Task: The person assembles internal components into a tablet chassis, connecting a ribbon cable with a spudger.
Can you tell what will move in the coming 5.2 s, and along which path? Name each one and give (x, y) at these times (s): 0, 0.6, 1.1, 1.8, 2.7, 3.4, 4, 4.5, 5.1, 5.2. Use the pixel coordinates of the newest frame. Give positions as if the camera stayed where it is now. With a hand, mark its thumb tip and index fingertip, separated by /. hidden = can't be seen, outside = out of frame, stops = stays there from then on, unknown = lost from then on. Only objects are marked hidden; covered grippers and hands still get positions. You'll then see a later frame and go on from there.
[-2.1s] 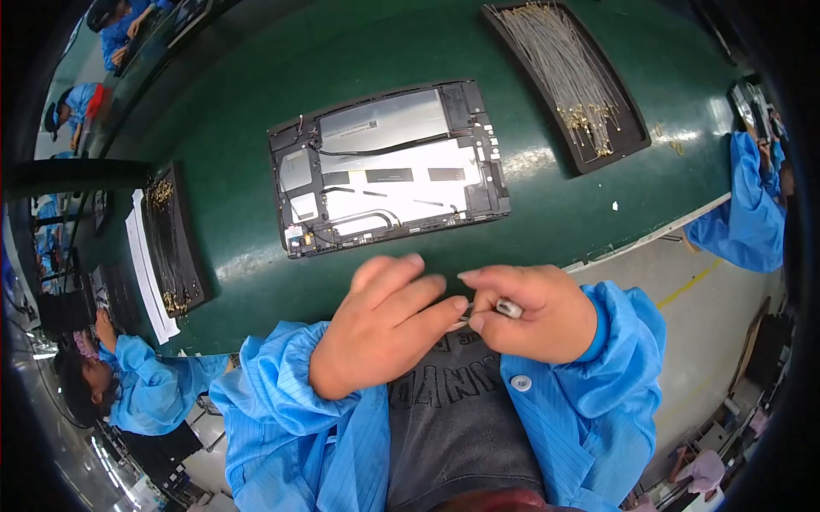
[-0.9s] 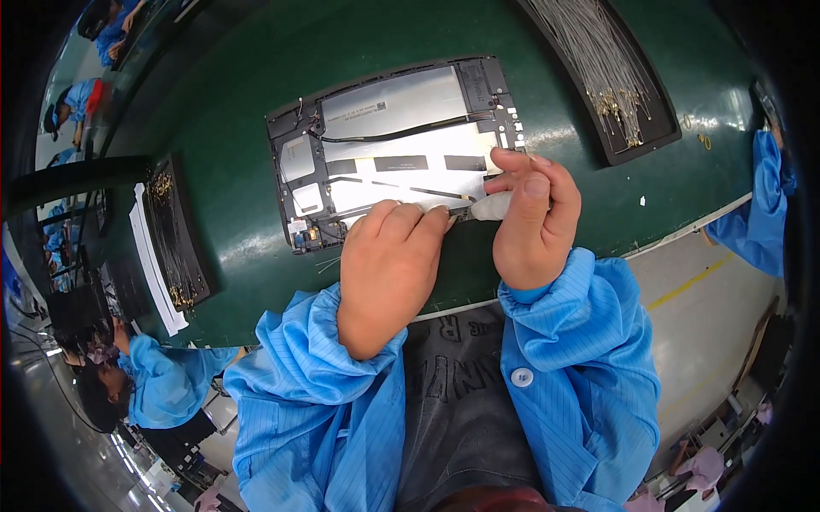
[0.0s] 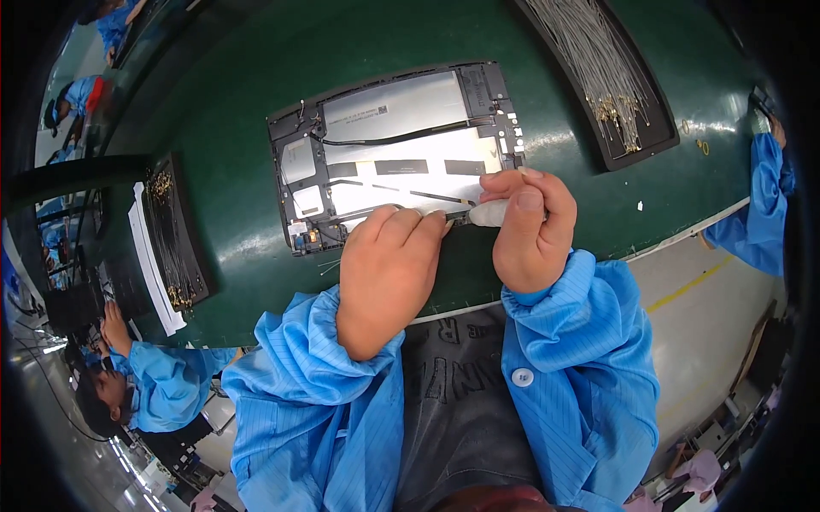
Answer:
open tablet chassis: (395, 156) (395, 156) (395, 156) (395, 156) (395, 156) (395, 156) (395, 156) (408, 180) (170, 85) (156, 91)
white pen-shaped pressing tool: (491, 212) (490, 210) (490, 207) (483, 213) (484, 206) (521, 225) (546, 239) (544, 199) (423, 21) (412, 11)
thin gray antenna cable: hidden hidden hidden hidden hidden hidden (231, 128) (220, 133) (211, 137) (222, 139)
left hand: (436, 236)/(439, 220) (431, 241)/(437, 224) (436, 233)/(439, 221) (430, 238)/(437, 220) (429, 231)/(432, 220) (422, 241)/(430, 224) (246, 149)/(225, 143) (301, 191)/(313, 206) (156, 125)/(173, 121) (168, 113)/(189, 113)
right hand: (510, 200)/(519, 173) (450, 218)/(458, 192) (511, 181)/(518, 153) (493, 199)/(506, 172) (502, 179)/(509, 153) (436, 205)/(445, 184) (559, 178)/(553, 161) (542, 133)/(551, 133) outside outside

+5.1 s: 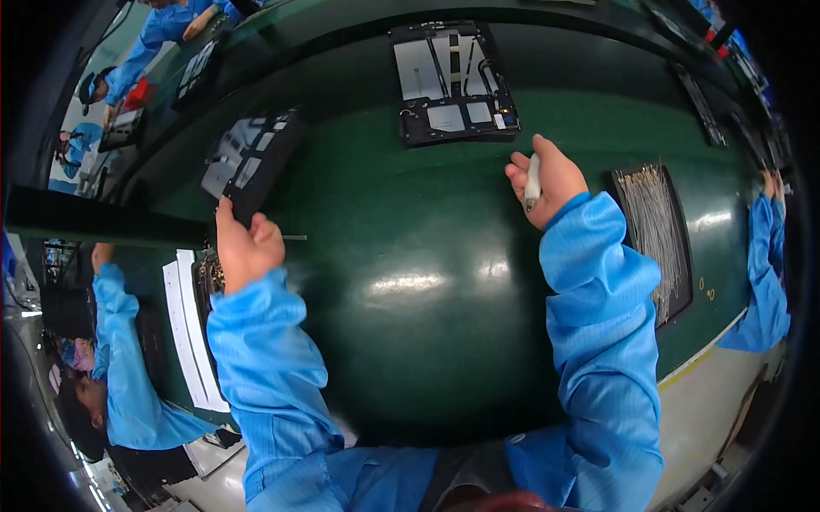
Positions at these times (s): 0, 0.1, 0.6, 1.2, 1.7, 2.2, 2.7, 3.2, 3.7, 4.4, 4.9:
open tablet chassis: (250, 156) (232, 157) (232, 157) (232, 157) (232, 157) (232, 157) (232, 157) (232, 157) (232, 157) hidden hidden
open tablet chassis: (452, 81) (452, 81) (439, 82) (488, 321) (494, 326) stops
white pen-shaped pressing tool: (532, 182) (523, 166) (512, 149) (480, 449) (528, 431) (577, 406) (574, 388) (568, 386) (566, 383) (575, 368) (569, 361)
thin gray antenna cable: (291, 237) (299, 240) (318, 196) (408, 309) (494, 407) (468, 410) (443, 413) (439, 413) (439, 413) hidden hidden
left hand: (226, 200)/(246, 199) (241, 188)/(262, 192) (331, 197)/(343, 205) (432, 339)/(421, 318) (476, 418)/(484, 398) (511, 399)/(520, 391) (518, 390)/(523, 382) (513, 391)/(523, 383) (512, 391)/(524, 382) (407, 296)/(401, 283) (225, 315)/(224, 315)
right hand: (540, 138)/(530, 149) (530, 122)/(516, 137) (507, 103)/(501, 120) (434, 416)/(432, 427) (521, 408)/(506, 398) (588, 369)/(567, 345) (597, 379)/(601, 353) (589, 377)/(592, 357) (592, 372)/(589, 355) (602, 347)/(590, 330) (600, 342)/(593, 321)

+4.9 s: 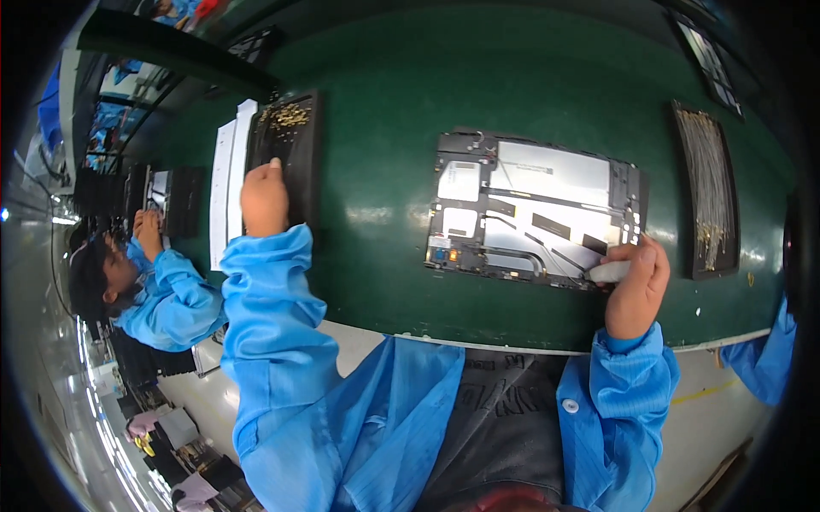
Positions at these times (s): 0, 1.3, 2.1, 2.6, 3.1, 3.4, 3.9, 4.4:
open tablet chassis: (536, 207) (536, 207) (536, 207) (536, 207) (536, 207) (536, 207) (536, 207) (518, 218)
white pen-shaped pressing tool: (611, 271) (539, 337) (517, 270) (541, 246) (538, 247) (488, 227) hidden hidden
thin black antenna cable: hidden (404, 271) (402, 264) (426, 259) (468, 276) (479, 268) hidden hidden
left hand: (275, 160)/(273, 166) (483, 302)/(495, 291) (476, 281)/(486, 267) (413, 253)/(430, 262) (469, 299)/(474, 290) (470, 283)/(479, 282) (401, 164)/(400, 167) (430, 167)/(445, 165)
right hand: (646, 253)/(639, 235) (517, 297)/(509, 303) (517, 262)/(517, 252) (576, 192)/(548, 190) (565, 192)/(541, 184) (473, 239)/(479, 219) (646, 239)/(643, 231) (631, 242)/(623, 232)

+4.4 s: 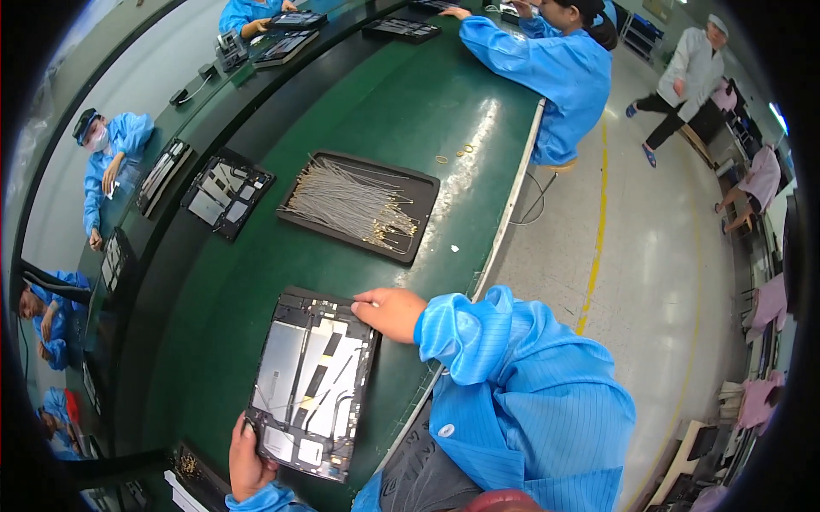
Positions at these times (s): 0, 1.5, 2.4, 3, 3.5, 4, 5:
open tablet chassis: (314, 381) (144, 422) stops
open tablet chassis: (227, 195) (182, 232) (261, 417) stops
white pen-shaped pressing tool: hidden (235, 252) hidden hidden (347, 427) (347, 424) (350, 404)
left hand: (245, 427)/(254, 412) (193, 375)/(203, 369) (223, 485)/(220, 492) (225, 497)/(229, 501) (237, 490)/(233, 490) (247, 487)/(241, 488) (317, 432)/(308, 426)
right hand: (354, 309)/(357, 302) (216, 230)/(220, 245) (363, 457)/(370, 453) (327, 436)/(332, 432) (297, 425)/(301, 420) (291, 420)/(296, 408) (312, 405)/(313, 392)

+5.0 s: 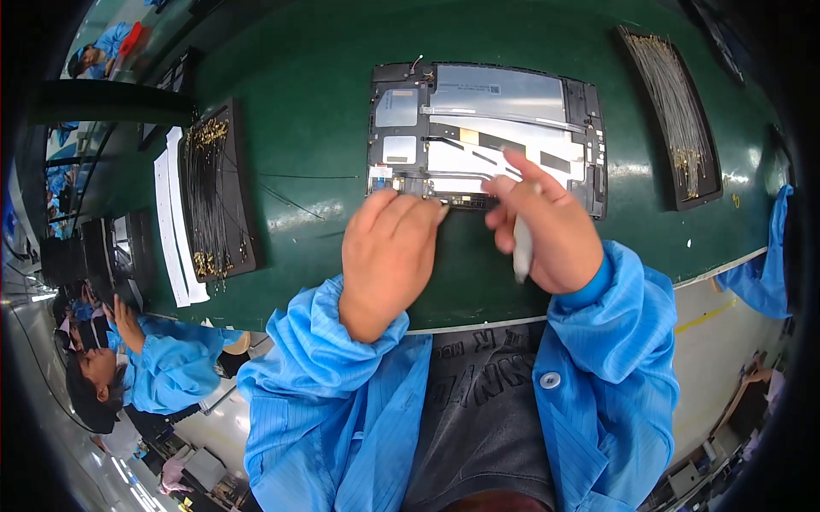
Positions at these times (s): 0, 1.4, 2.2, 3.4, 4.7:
open tablet chassis: (487, 138) (487, 138) (497, 126) (508, 133) (508, 133)
white pen-shaped pressing tool: (523, 243) (473, 182) (501, 176) hidden hidden
thin black antenna cable: (346, 178) (374, 221) (363, 160) hidden (443, 106)
left hand: (436, 225)/(440, 211) (415, 234)/(414, 231) (374, 147)/(390, 166) (420, 205)/(425, 208) (414, 223)/(415, 217)
right hand: (490, 198)/(483, 183) (470, 131)/(468, 129) (508, 107)/(498, 112) (416, 149)/(425, 137) (702, 187)/(696, 188)

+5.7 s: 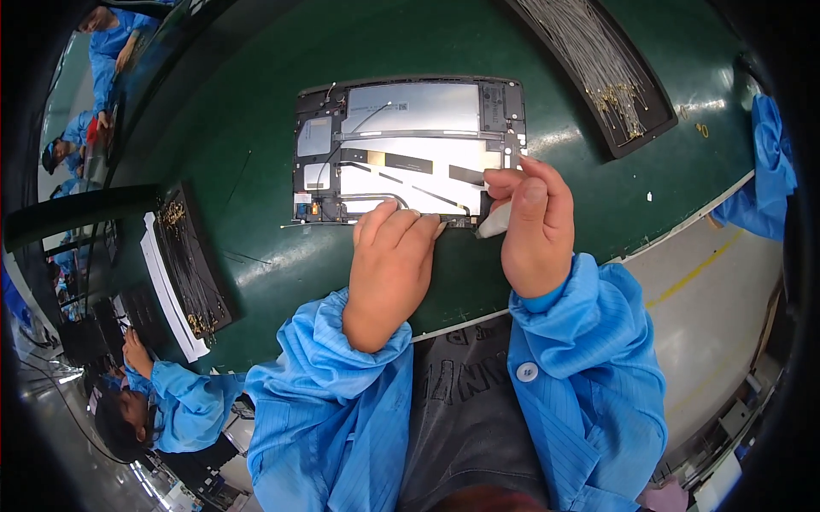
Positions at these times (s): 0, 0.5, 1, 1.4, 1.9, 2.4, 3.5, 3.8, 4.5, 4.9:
open tablet chassis: (410, 151) (410, 151) (410, 151) (410, 151) (415, 175) (433, 186) (185, 124) (178, 131) stops
open tablet chassis: outside outside outside outside outside outside outside outside (361, 2) (390, 103)
white pen-shaped pressing tool: (496, 220) (476, 217) (518, 242) (543, 258) (560, 249) (573, 223) (466, 35) (456, 16) (415, 74) (413, 274)
left hand: (427, 236)/(435, 220) (428, 238)/(435, 221) (423, 246)/(432, 226) (276, 154)/(272, 158) (308, 166)/(343, 169) (318, 190)/(365, 193) (189, 127)/(215, 124) (198, 119)/(222, 125) (270, 134)/(294, 140) (328, 157)/(336, 139)
right hand: (523, 192)/(516, 161) (488, 212)/(500, 177) (423, 224)/(433, 213) (547, 194)/(541, 182) (552, 185)/(549, 175) (577, 157)/(582, 149) outside/(453, 1) outside (402, 19)/(388, 43) (377, 219)/(375, 221)

